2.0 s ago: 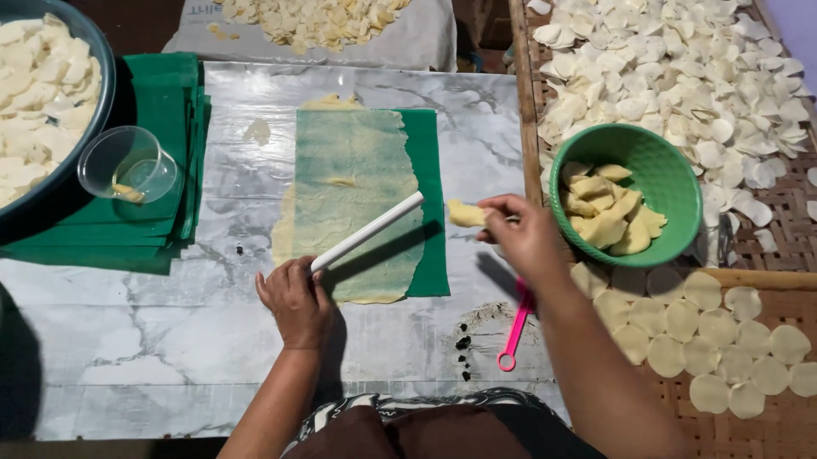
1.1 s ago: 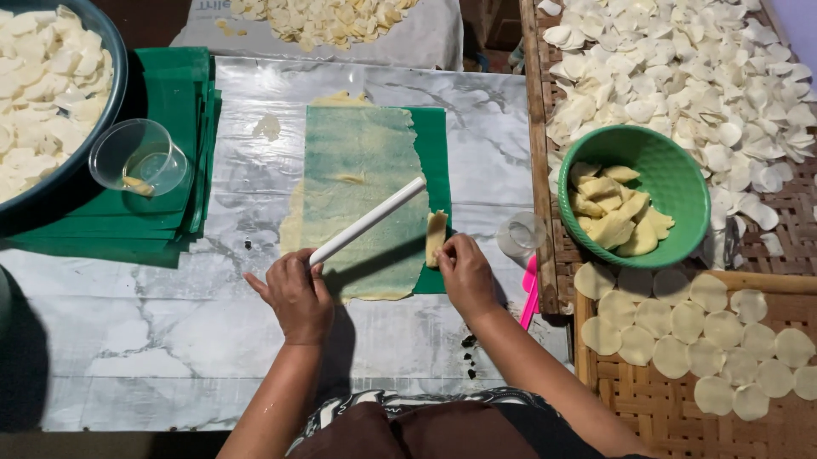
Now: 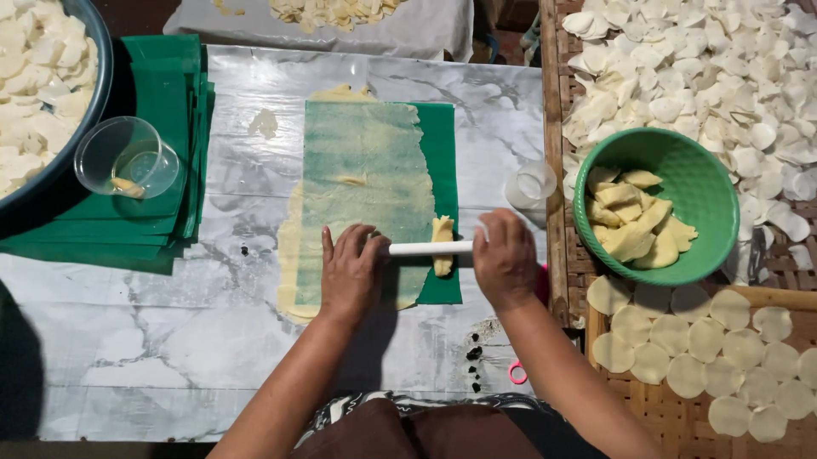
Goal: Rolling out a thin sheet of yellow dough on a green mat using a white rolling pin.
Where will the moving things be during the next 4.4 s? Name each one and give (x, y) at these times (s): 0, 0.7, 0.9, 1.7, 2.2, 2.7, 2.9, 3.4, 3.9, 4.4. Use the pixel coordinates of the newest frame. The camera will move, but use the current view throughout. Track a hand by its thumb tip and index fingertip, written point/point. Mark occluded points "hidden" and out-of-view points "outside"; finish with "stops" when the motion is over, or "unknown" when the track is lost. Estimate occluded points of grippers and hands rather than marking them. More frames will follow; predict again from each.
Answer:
white rolling pin: (421, 249) (423, 243) (428, 243) (436, 220) (429, 221) (427, 237) (432, 250) (441, 252) (440, 262) (433, 265)
small translucent plastic cup: (530, 186) (628, 177) stops
left hand: (386, 259)/(385, 241) (394, 251)/(405, 233) (400, 252)/(412, 235) (405, 203)/(392, 171) (399, 202)/(383, 174) (391, 200)/(375, 168) (397, 230)/(386, 194) (411, 216)/(395, 183) (410, 237)/(400, 201) (403, 232)/(391, 197)
right hand: (476, 228)/(481, 219) (583, 218)/(582, 202) (467, 237)/(484, 239) (475, 205)/(482, 219) (455, 218)/(475, 209) (468, 212)/(479, 179) (469, 247)/(485, 215) (484, 229)/(494, 249) (475, 259)/(493, 229) (469, 253)/(484, 223)

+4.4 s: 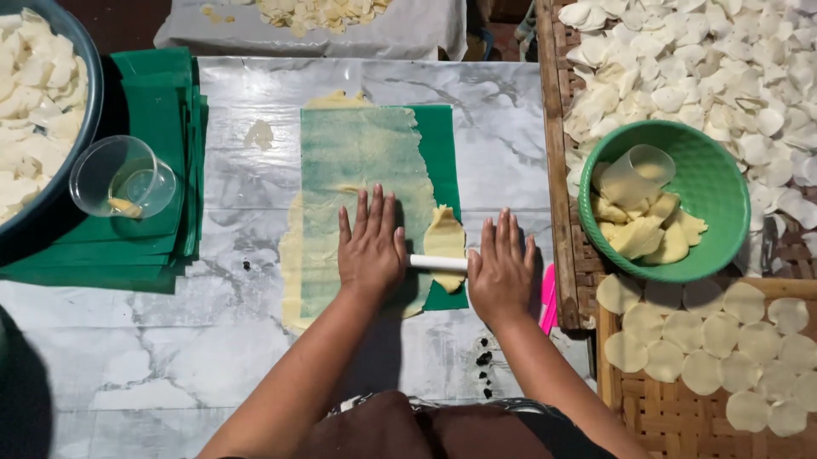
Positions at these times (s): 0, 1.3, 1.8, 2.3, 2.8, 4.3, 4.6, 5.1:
white rolling pin: (435, 263) (423, 259) (421, 251) (429, 258) (431, 250) (421, 275) (428, 283) (431, 292)
left hand: (404, 230)/(391, 195) (390, 209)/(366, 176) (387, 197)/(363, 166) (394, 227)/(374, 194) (395, 203)/(375, 167) (386, 257)/(369, 225) (393, 274)/(377, 239) (393, 301)/(390, 266)
right hand: (471, 251)/(486, 220) (460, 228)/(476, 189) (448, 211)/(462, 176) (462, 270)/(466, 247) (461, 211)/(476, 180) (446, 268)/(466, 231) (456, 286)/(471, 246) (468, 306)/(477, 268)

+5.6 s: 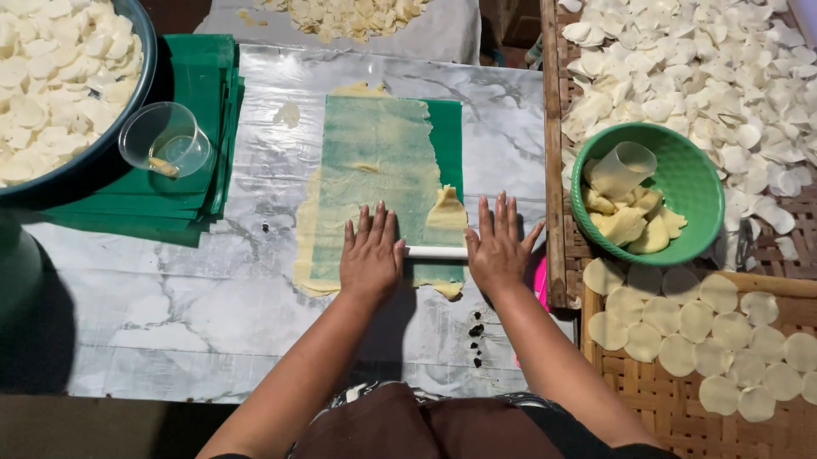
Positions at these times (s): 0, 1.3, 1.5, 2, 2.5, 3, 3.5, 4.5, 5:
white rolling pin: (435, 252) (434, 233) (436, 223) (439, 226) (439, 230) (445, 183) (446, 194) (446, 221) (437, 221)
left hand: (406, 241)/(391, 214) (403, 215)/(393, 180) (404, 198)/(394, 164) (407, 197)/(394, 165) (408, 199)/(392, 171) (417, 148)/(405, 118) (415, 161)/(404, 127) (413, 197)/(401, 163) (405, 176)/(392, 139)
right hand: (465, 229)/(482, 199) (464, 225)/(485, 195) (466, 212)/(485, 182) (464, 217)/(481, 187) (461, 241)/(473, 205) (473, 195)/(471, 167) (472, 202)/(476, 173) (467, 228)/(490, 196) (470, 187)/(488, 164)

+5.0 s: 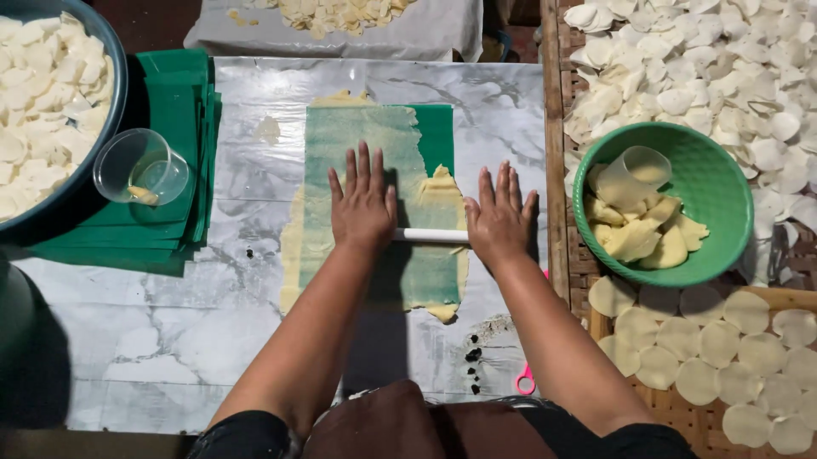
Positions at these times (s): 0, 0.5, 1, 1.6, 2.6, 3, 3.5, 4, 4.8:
white rolling pin: (431, 235) (436, 291) (446, 206) (439, 211) (441, 205) (455, 239) (454, 213) (431, 246) (428, 203)
left hand: (394, 190)/(378, 151) (388, 299)/(385, 264) (390, 211)/(405, 195) (401, 204)/(385, 173) (405, 177)/(388, 144) (424, 251)/(411, 213) (426, 190)/(410, 158) (400, 253)/(380, 219) (396, 162)/(378, 130)
right hand: (464, 197)/(484, 170) (481, 315)/(486, 279) (502, 213)/(485, 195) (468, 221)/(485, 186) (466, 180)/(485, 149) (480, 248)/(509, 212) (478, 193)/(501, 162) (448, 269)/(479, 228) (450, 168)/(473, 134)

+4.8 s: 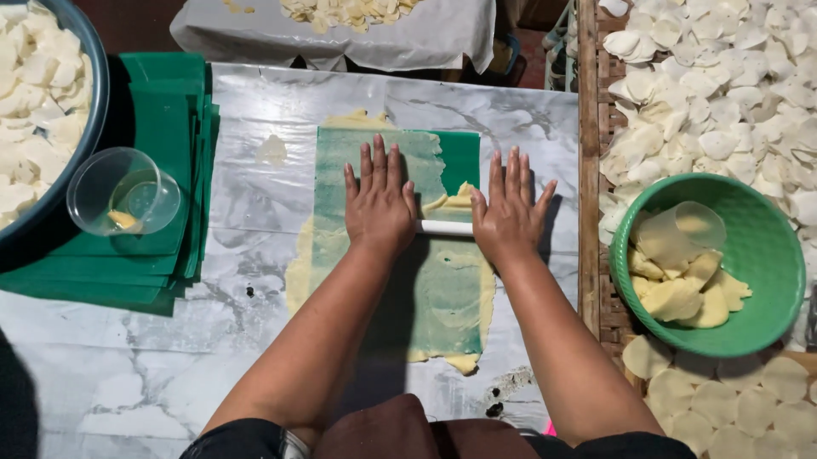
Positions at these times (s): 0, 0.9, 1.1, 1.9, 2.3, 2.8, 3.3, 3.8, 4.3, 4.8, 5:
white rolling pin: (444, 227) (455, 204) (453, 193) (452, 213) (447, 207) (447, 212) (444, 199) (444, 257) (447, 209) (449, 215) (452, 204)
left hand: (412, 183)/(394, 146) (411, 188)/(405, 147) (413, 170)/(401, 130) (411, 193)/(402, 158) (411, 185)/(397, 143) (412, 184)/(394, 144) (410, 157)/(390, 118) (408, 271)/(391, 231) (417, 171)/(399, 135) (415, 178)/(396, 142) (421, 166)/(401, 131)
right hand: (470, 191)/(495, 155) (498, 219)/(493, 194) (476, 198)/(500, 163) (477, 217)/(495, 183) (475, 202)/(497, 171) (472, 201)/(495, 169) (467, 168)/(488, 134) (475, 277)/(490, 243) (465, 186)/(494, 153) (469, 232)/(469, 205) (479, 218)/(477, 198)

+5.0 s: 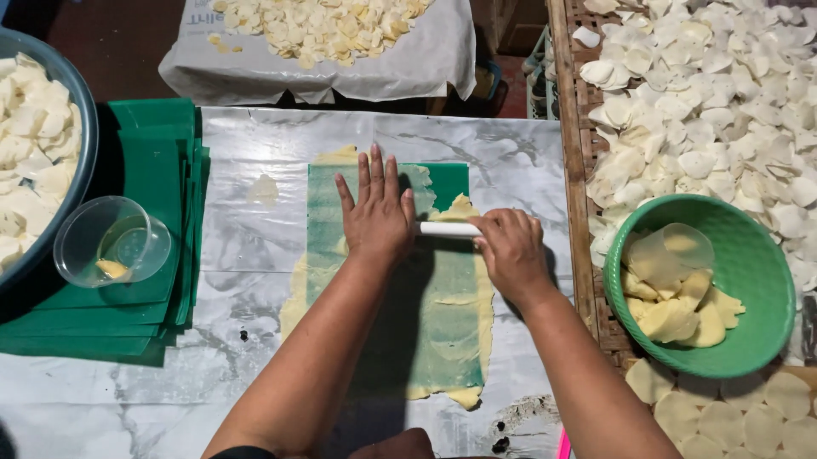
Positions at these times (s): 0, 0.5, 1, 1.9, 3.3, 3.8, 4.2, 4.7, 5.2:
white rolling pin: (446, 228) (446, 216) (447, 225) (449, 206) (448, 214) (448, 234) (444, 268) (442, 272) (436, 270)
left hand: (413, 192)/(391, 158) (413, 186)/(398, 148) (416, 204)/(396, 167) (411, 191)/(394, 152) (413, 217)/(398, 179) (413, 191)/(394, 153) (408, 271)/(390, 231) (407, 270)/(388, 233) (400, 247)/(382, 212)
right hand: (473, 241)/(470, 221) (464, 217)/(480, 182) (466, 233)/(486, 194) (473, 209)/(498, 173) (467, 231)/(496, 189) (477, 197)/(501, 159) (476, 283)/(490, 244) (467, 278)/(499, 243) (466, 258)/(487, 222)

